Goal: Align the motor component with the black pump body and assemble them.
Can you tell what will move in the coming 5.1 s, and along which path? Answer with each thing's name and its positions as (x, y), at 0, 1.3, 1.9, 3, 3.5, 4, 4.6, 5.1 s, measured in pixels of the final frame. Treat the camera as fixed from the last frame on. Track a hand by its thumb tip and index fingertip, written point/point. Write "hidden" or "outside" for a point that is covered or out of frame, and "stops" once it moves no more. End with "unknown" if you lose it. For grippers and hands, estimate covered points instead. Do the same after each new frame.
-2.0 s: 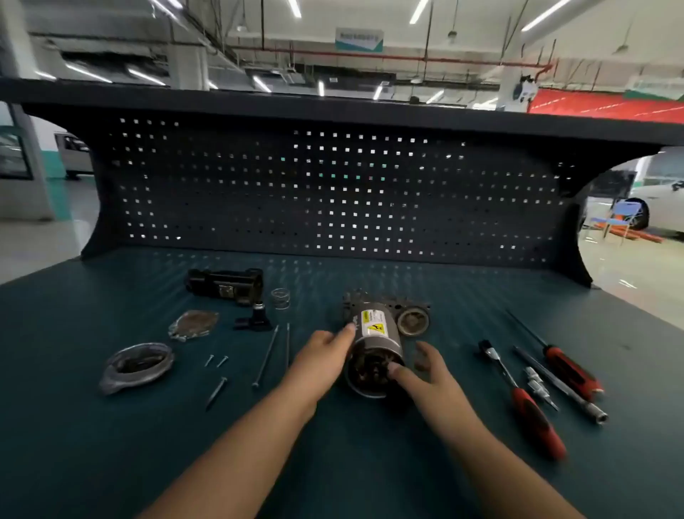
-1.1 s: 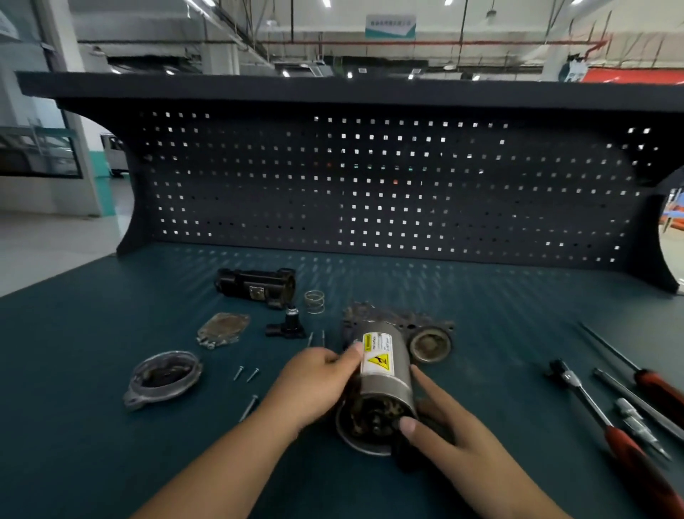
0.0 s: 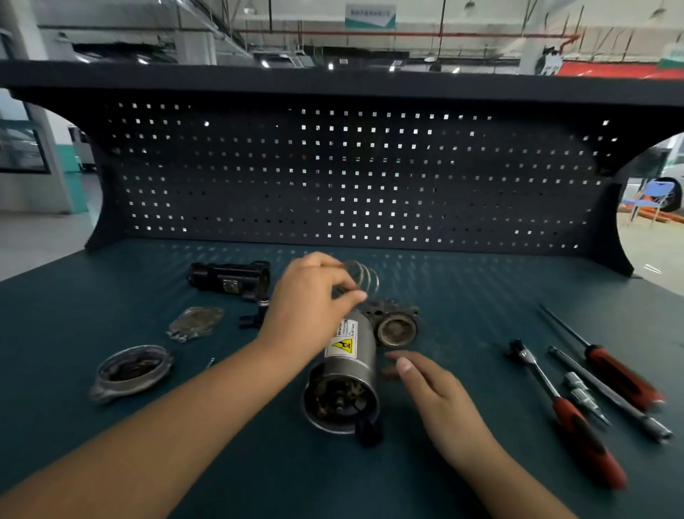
black pump body: (230, 279) (250, 277) (246, 260) (507, 389) (451, 327) (417, 345) (418, 348) (423, 351)
metal coil spring: (361, 279) (405, 377) (403, 375) (493, 266) (446, 283) (417, 281) stops
left hand: (363, 289)/(355, 287) (231, 280)/(232, 249) (250, 283)/(238, 247) (508, 353)/(449, 295) (455, 335)/(403, 285) (430, 318)/(381, 279) (418, 323)/(372, 284) (420, 326)/(382, 273)
right hand: (393, 359)/(379, 362) (372, 379)/(395, 357) (382, 361)/(388, 324) (491, 298)/(475, 207) (423, 368)/(432, 329) (402, 372)/(409, 339) (404, 384)/(410, 333) (400, 382)/(415, 333)

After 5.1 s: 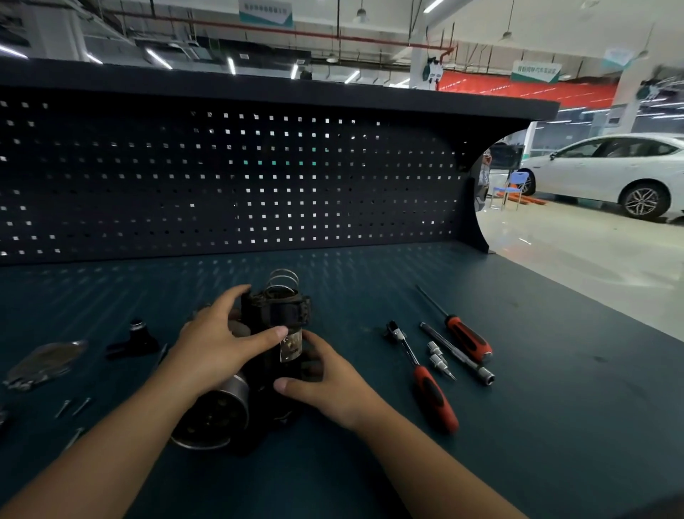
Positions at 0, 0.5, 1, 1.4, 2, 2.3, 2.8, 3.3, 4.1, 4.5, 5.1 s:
black pump body: (277, 351) (303, 337) (323, 329) (334, 336) (324, 350) stops
metal coil spring: (282, 282) (322, 287) (341, 304) hidden hidden hidden hidden hidden hidden hidden hidden
red-handled ratchet wrench: (420, 371) (420, 371) (420, 371) (429, 363) (513, 348) (512, 351) (542, 373) (539, 351) (522, 386) (536, 386) (551, 358)
chrome socket extension bar: (456, 353) (456, 353) (456, 353) (456, 353) (456, 353) (456, 353) (476, 357) (441, 279) (426, 296) (448, 295) (493, 268)
left hand: (286, 327)/(252, 280) (302, 324)/(271, 293) (338, 345)/(302, 321) (340, 352)/(316, 325) (422, 348)/(418, 349) (476, 352)/(467, 355) (476, 340)/(470, 352) (465, 286)/(471, 290) (448, 309)/(467, 298) (472, 321)/(490, 305) (421, 319)/(439, 315)
right hand: (273, 383)/(284, 334) (291, 355)/(306, 323) (376, 371)/(369, 353) (423, 368)/(432, 381) (503, 347)/(496, 332) (503, 334)/(490, 316) (535, 331)/(505, 322) (550, 306)/(537, 364) (478, 392)/(477, 394) (499, 388)/(507, 412) (612, 285)/(558, 325)

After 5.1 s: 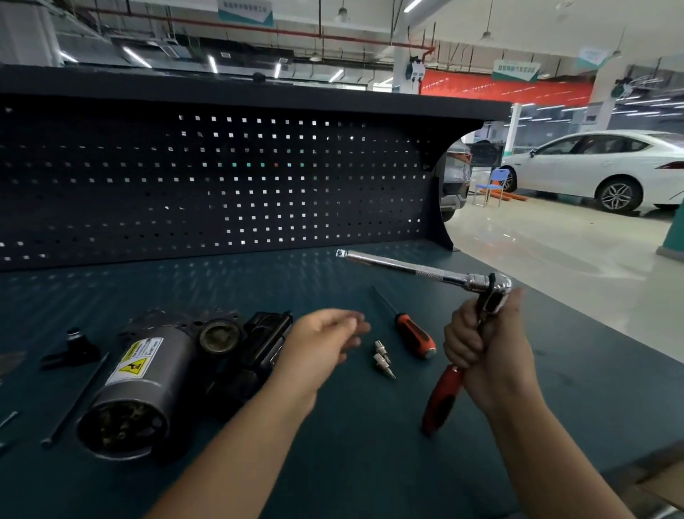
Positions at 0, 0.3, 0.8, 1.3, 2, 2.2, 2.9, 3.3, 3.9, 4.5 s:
red-handled ratchet wrench: (466, 355) (465, 361) (461, 368) (455, 371) (488, 383) (497, 385) (476, 382) (479, 376) (486, 364) (468, 369)
chrome socket extension bar: (413, 269) (467, 259) (456, 265) (430, 269) (432, 280) (449, 277) (461, 274) (452, 271) (419, 273) (364, 296)
small chrome bit socket: (384, 365) (384, 365) (370, 367) (328, 386) (364, 393) hidden hidden hidden (378, 347) (378, 347)
small chrome bit socket: (381, 349) (381, 349) (381, 349) (381, 349) (381, 349) (381, 349) (389, 355) (393, 359) (353, 369) (261, 314)
left hand: (350, 320)/(367, 316) (363, 349)/(363, 366) (382, 364)/(368, 367) (327, 384)/(340, 384) (368, 382)/(357, 385) (364, 350)/(358, 340) (397, 340)/(387, 335) (393, 355)/(393, 343) (357, 374)/(358, 369) (263, 324)/(264, 302)
right hand: (519, 283)/(471, 323) (508, 304)/(490, 337) (507, 305)/(486, 338) (500, 295)/(477, 334) (510, 287)/(484, 328) (518, 291)/(499, 331) (503, 312)/(488, 339) (518, 300)/(500, 340) (509, 267)/(496, 324) (468, 258)/(471, 327)

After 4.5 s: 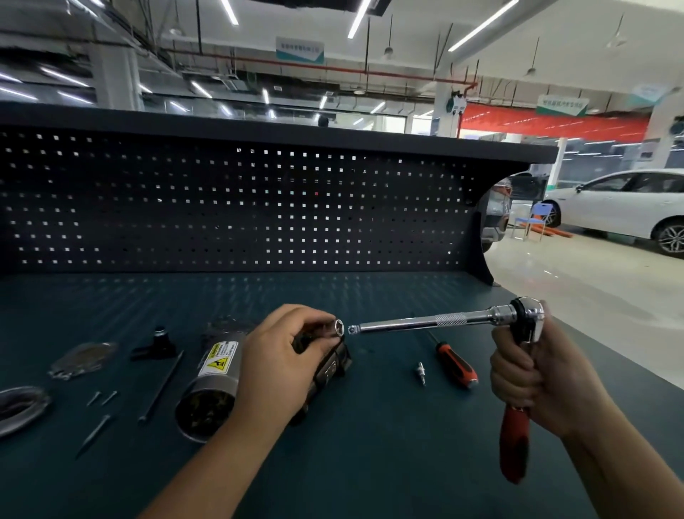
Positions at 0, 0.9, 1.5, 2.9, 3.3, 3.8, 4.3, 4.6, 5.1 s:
black pump body: (326, 369) (326, 369) (326, 369) (323, 360) (322, 360) (319, 366) (305, 386) (309, 387) (314, 387)
metal coil spring: hidden hidden hidden hidden hidden hidden (317, 322) (303, 312) (312, 319)
red-handled ratchet wrench: (519, 394) (500, 410) (500, 429) (439, 425) (419, 417) stops
chrome socket extension bar: (430, 321) (407, 326) (397, 339) (360, 381) (354, 378) stops
small chrome bit socket: (333, 329) (322, 343) hidden (363, 353) stops
left hand: (334, 338)/(341, 319) (330, 348)/(323, 338) (345, 363)/(326, 357) (323, 384)/(296, 365) (325, 377)/(294, 365) (339, 388)/(291, 345) (321, 403)/(270, 363) (327, 415)/(282, 374) (339, 436)/(297, 387)
right hand: (520, 296)/(520, 359) (529, 285)/(486, 360) (479, 311)/(450, 330) (349, 479)/(347, 432) (348, 327)/(356, 315) (317, 325)/(317, 312) (305, 337)/(301, 312) (326, 331)/(317, 315) (311, 312)/(301, 300)

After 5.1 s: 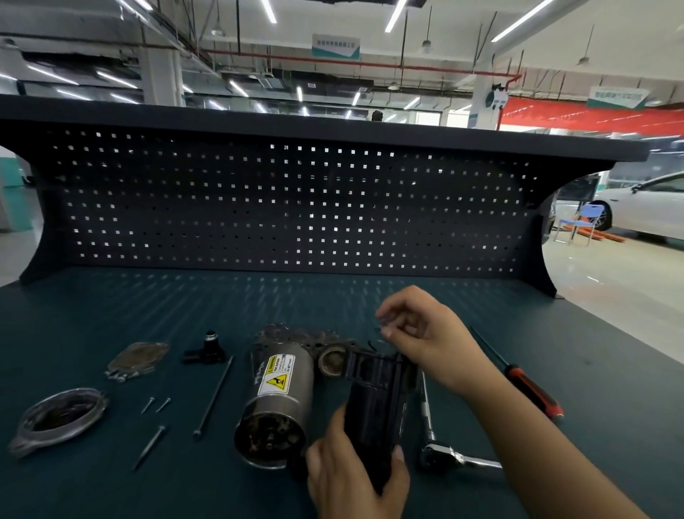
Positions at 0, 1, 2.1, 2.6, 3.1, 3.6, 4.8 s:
silver motor with yellow warning label: (282, 387) (282, 387) (282, 387) (282, 387) (282, 387) (282, 387) (253, 383)
black pump body: (376, 412) (380, 412) (352, 420) (347, 412) (352, 419) (364, 416) (370, 403)
metal coil spring: (385, 340) (389, 344) hidden (342, 353) (348, 360) (358, 359) (364, 354)
left hand: (413, 476)/(361, 413) (410, 452)/(356, 402) (261, 332)/(274, 333) (339, 346)/(350, 329) (345, 356)/(362, 349) (324, 309)/(337, 293) (282, 353)/(287, 326)
right hand: (382, 331)/(375, 318) (387, 327)/(361, 328) (338, 401)/(323, 415) (344, 431)/(331, 383) (345, 437)/(336, 380) (361, 436)/(344, 384) (366, 418)/(351, 376)

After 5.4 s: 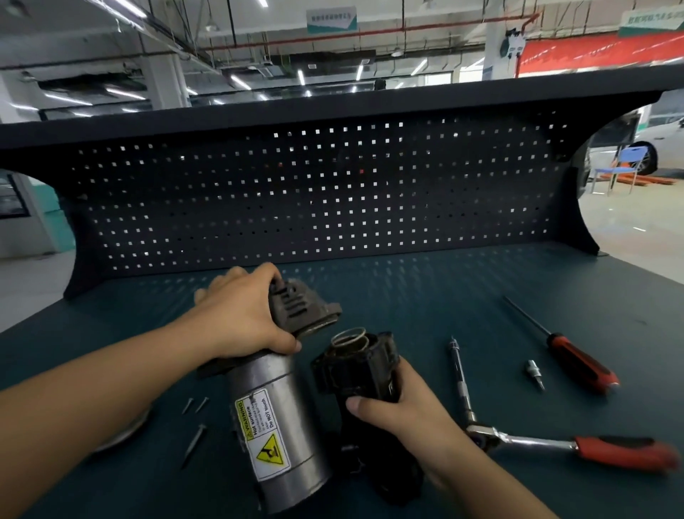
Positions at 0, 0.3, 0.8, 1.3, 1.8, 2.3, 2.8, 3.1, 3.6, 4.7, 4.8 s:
silver motor with yellow warning label: (271, 396) (266, 407) (270, 407) (266, 418) (273, 438) (271, 414) (329, 438) (381, 463) (365, 478) (388, 507) (395, 515)
black pump body: (371, 412) (362, 412) (368, 416) (365, 421) (367, 431) (363, 417) (413, 378) (424, 381) (393, 391) (413, 395) (419, 398)
metal coil spring: (348, 341) (331, 344) (335, 349) (330, 357) hidden hidden hidden hidden hidden hidden hidden
left hand: (306, 345)/(285, 283) (300, 351)/(278, 279) (316, 361)/(294, 280) (309, 358)/(290, 310) (330, 361)/(302, 309) (327, 329)/(301, 305) (323, 361)/(299, 326) (342, 386)/(316, 365) (308, 397)/(292, 358) (358, 418)/(367, 359) (367, 429)/(363, 342)
right hand: (343, 411)/(350, 364) (334, 413)/(341, 367) (340, 413)/(342, 366) (338, 422)/(339, 369) (340, 430)/(339, 374) (325, 390)/(323, 358) (356, 398)/(375, 346) (379, 418)/(397, 362) (346, 433)/(377, 384) (506, 374)/(465, 359) (508, 385)/(469, 357)

